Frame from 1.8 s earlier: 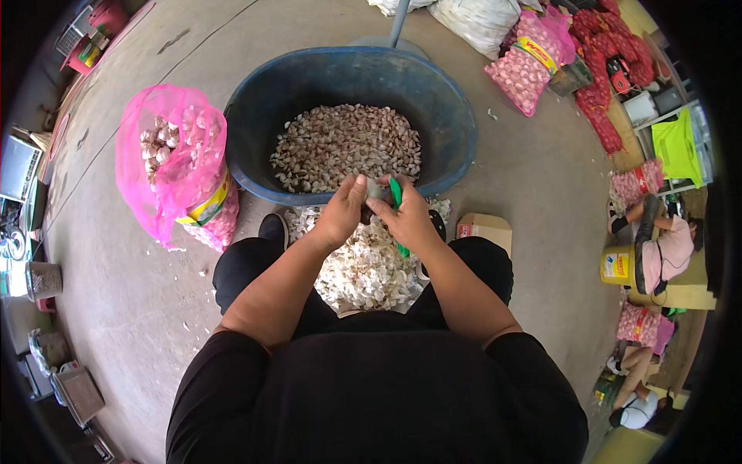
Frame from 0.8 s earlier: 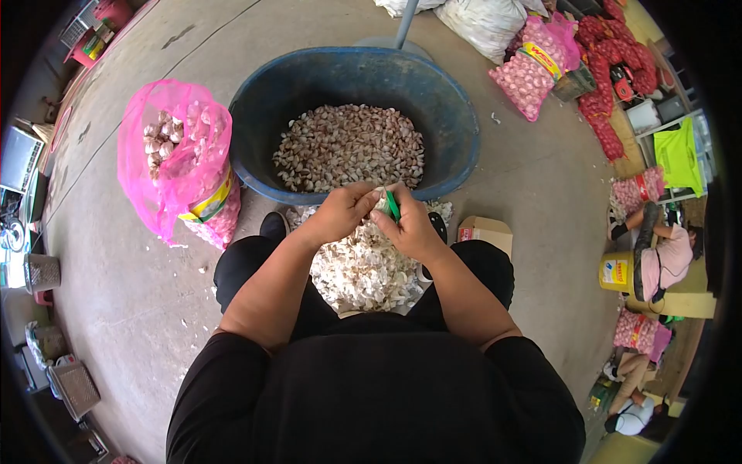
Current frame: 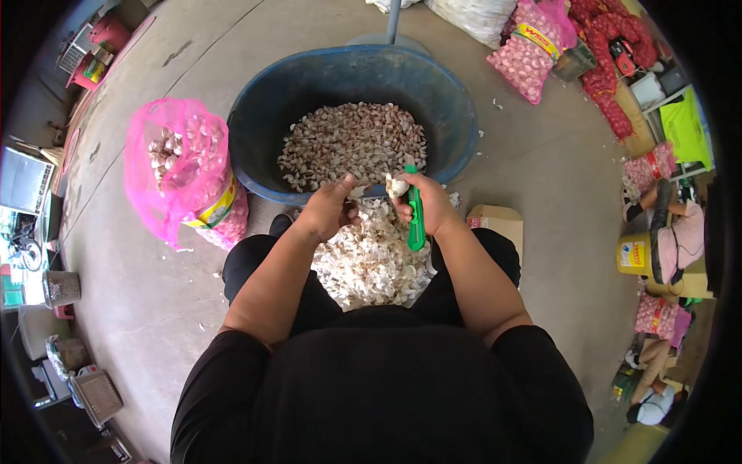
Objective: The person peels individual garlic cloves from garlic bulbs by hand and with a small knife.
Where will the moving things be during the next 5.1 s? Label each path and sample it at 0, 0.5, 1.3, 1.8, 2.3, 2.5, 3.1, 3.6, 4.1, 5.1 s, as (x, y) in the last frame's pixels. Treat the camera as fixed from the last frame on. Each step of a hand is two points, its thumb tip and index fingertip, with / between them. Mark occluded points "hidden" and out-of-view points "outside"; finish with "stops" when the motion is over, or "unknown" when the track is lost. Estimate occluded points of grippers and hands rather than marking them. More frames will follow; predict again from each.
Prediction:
green utility knife: (414, 205) (399, 200) (427, 234) (408, 217) (415, 212) (410, 209) (405, 193) (391, 199) (390, 197) (372, 187)
partly split garlic bulb: (395, 187) (386, 205) (410, 226) (397, 223) (398, 200) (389, 199) (377, 181) (377, 185) (378, 181) (360, 185)
left hand: (354, 180)/(369, 187) (370, 201)/(369, 204) (384, 243)/(381, 222) (382, 229)/(378, 223) (397, 216)/(396, 191) (385, 215)/(384, 196) (374, 193)/(372, 189) (370, 180)/(368, 188) (371, 175)/(371, 187) (347, 159)/(355, 172)
right hand: (405, 175)/(398, 184) (375, 212)/(377, 200) (402, 245)/(401, 228) (391, 240)/(401, 219) (395, 195)/(393, 188) (388, 197)/(386, 193) (379, 195)/(384, 184) (372, 192)/(379, 183) (377, 183)/(380, 179) (360, 173)/(357, 176)

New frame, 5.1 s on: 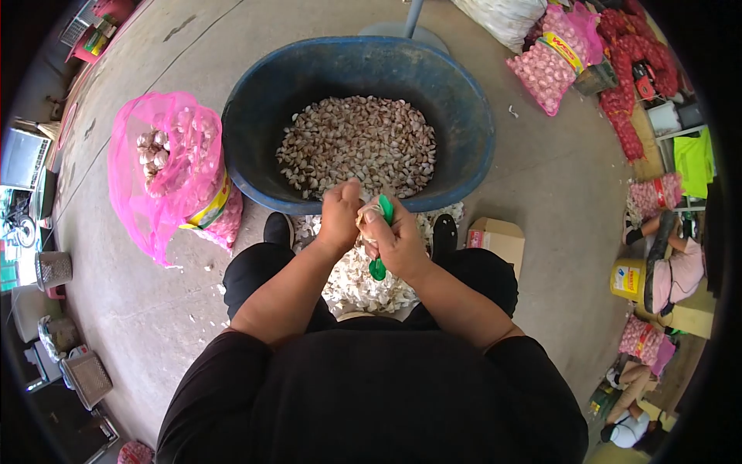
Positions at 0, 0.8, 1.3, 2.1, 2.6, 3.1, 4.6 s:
green utility knife: (383, 227) (411, 208) (409, 205) (406, 207) (420, 201) (401, 218) (402, 216)
partly split garlic bulb: (368, 218) (377, 209) (370, 200) (370, 196) (372, 199) (375, 209) (379, 221)
left hand: (355, 184)/(362, 198) (370, 209)/(378, 203) (373, 203)/(374, 192) (368, 202)/(377, 184) (371, 212)/(375, 186) (379, 231)/(376, 203) (382, 235)/(370, 218)
right hand: (370, 212)/(366, 212) (396, 187)/(394, 199) (383, 201)/(388, 203) (387, 208)/(395, 209) (396, 195)/(401, 198) (379, 217)/(380, 206) (380, 199)/(384, 206)

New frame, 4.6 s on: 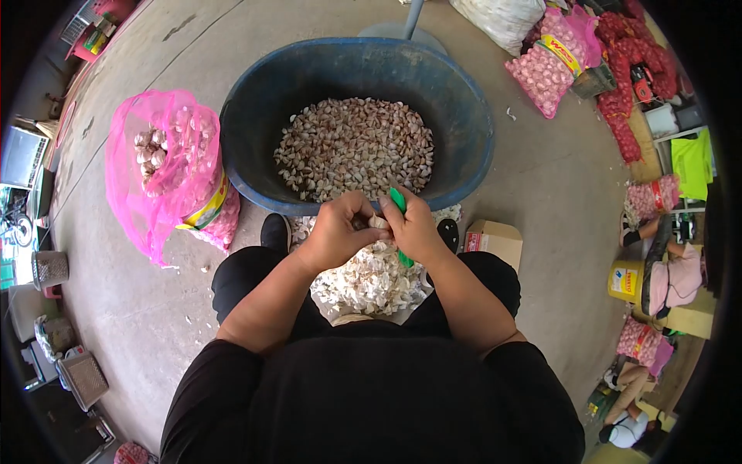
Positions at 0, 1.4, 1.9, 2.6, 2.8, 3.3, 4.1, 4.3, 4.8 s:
green utility knife: (401, 217) (417, 241) (418, 230) (421, 228) (421, 227) (403, 238) (385, 222) (398, 228) (422, 252)
partly split garlic bulb: (378, 222) (387, 231) (372, 224) (333, 159) hidden hidden hidden hidden hidden
left hand: (381, 236)/(369, 218) (379, 237)/(382, 214) (376, 216)/(378, 211) (327, 143)/(335, 154) (308, 140)/(310, 143) (294, 172)/(287, 162) (194, 177)/(194, 176) (186, 179)/(188, 174) (141, 169)/(152, 172)
right hand: (380, 199)/(383, 207) (406, 225)/(398, 228) (394, 219)/(394, 224) (398, 213)/(403, 226) (399, 210)/(400, 224) (381, 237)/(391, 222) (364, 231)/(375, 225) (374, 231)/(383, 227) (397, 233)/(396, 238)

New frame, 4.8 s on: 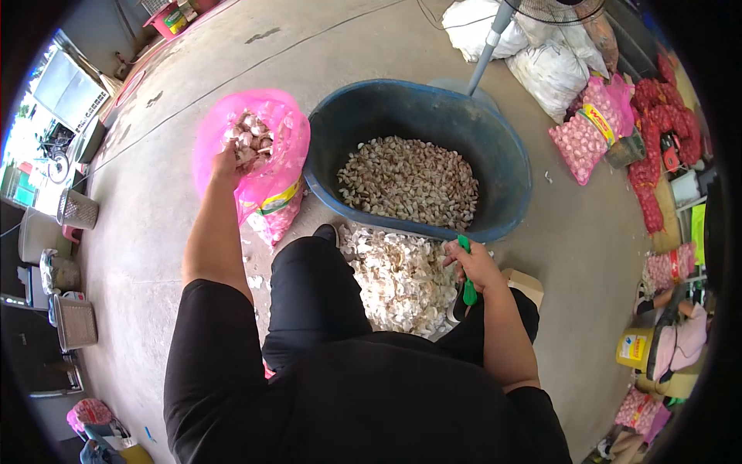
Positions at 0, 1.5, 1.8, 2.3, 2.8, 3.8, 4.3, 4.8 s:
green utility knife: (467, 263) (435, 288) (438, 292) (453, 292) (445, 273) (439, 285) (443, 269) (444, 265)
whole white garlic bulb: (231, 154) (415, 271) (420, 269) (408, 262) (409, 251) (410, 259) (422, 262) (420, 272)
left hand: (233, 139)/(241, 147) (415, 256)/(422, 258) (430, 261)/(424, 265) (407, 237)/(422, 255) (403, 229)/(411, 242) (408, 234)/(414, 248) (417, 242)/(425, 253) (422, 285)/(426, 264)
right hand: (451, 244)/(448, 250) (417, 287)/(422, 292) (425, 282)/(424, 290) (450, 274)/(449, 280) (436, 272)/(446, 273) (432, 282)/(441, 283) (425, 267)/(435, 260) (433, 270)/(439, 266)

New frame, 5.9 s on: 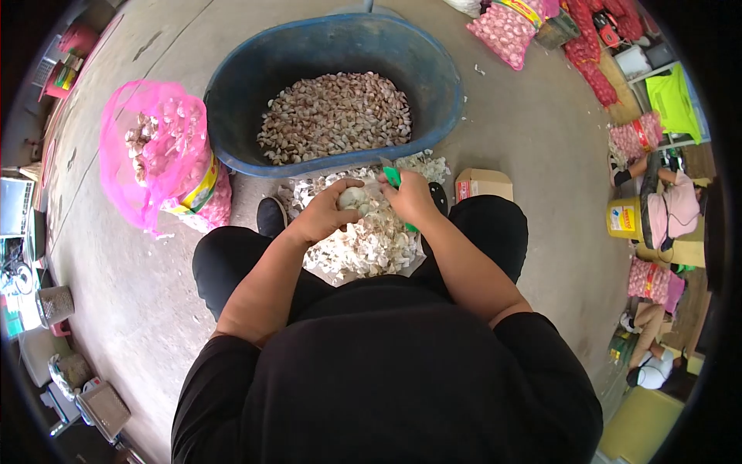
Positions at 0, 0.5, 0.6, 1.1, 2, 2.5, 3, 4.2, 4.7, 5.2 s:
green utility knife: (397, 186) (390, 200) (387, 205) (399, 192) (414, 194) (395, 200) (387, 197) (393, 191) (403, 180) (387, 197)
left hand: (364, 217)/(360, 192) (364, 208)/(358, 183) (365, 208)/(355, 182) (365, 218)/(357, 184) (357, 228)/(353, 196) (353, 232)/(354, 195) (361, 229)/(354, 195) (364, 221)/(359, 188) stops
right hand: (378, 190)/(384, 181) (367, 182)/(367, 180) (363, 184)/(364, 183) (376, 179)/(388, 174) (392, 202)/(391, 195) (378, 208)/(381, 203) (363, 200)/(375, 194) (371, 184)/(377, 181) (386, 177)/(393, 168) (360, 193)/(375, 177)

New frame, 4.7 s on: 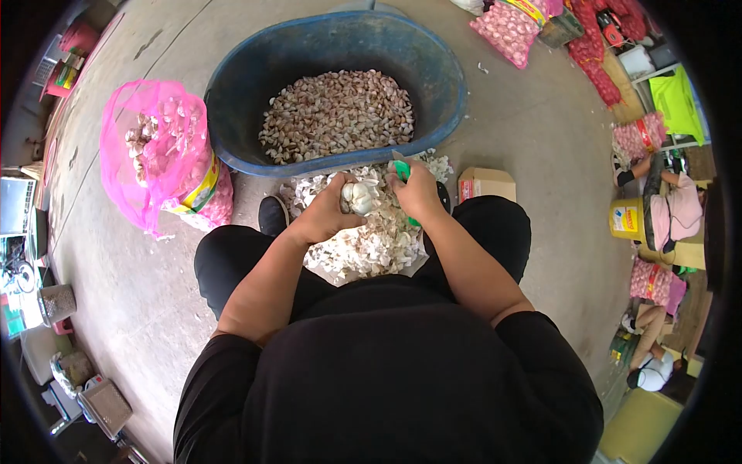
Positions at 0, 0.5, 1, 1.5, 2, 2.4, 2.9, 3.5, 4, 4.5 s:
green utility knife: (405, 181) (389, 198) (382, 203) (383, 205) (384, 205) (384, 210) (389, 213) (394, 210) (388, 212) (393, 205)
whole white garlic bulb: (357, 198) (357, 195) (358, 197) (366, 191) (359, 197) (361, 203) (362, 214) (370, 195) (366, 201) (375, 196)
left hand: (364, 223)/(359, 189) (365, 218)/(357, 179) (371, 219)/(364, 184) (358, 178)/(363, 192) (341, 171)/(358, 179) (352, 179)/(361, 186) (365, 194)/(369, 209) (339, 170)/(354, 177) (357, 191)/(356, 189) (339, 169)/(345, 179)
right hand: (388, 178)/(395, 169) (361, 194)/(376, 178) (360, 200)/(371, 194) (357, 203)/(365, 186) (360, 196)/(361, 185) (358, 205)/(364, 191) (360, 217)/(367, 202) (379, 189)/(367, 179) (358, 202)/(360, 184) (369, 189)/(367, 171)

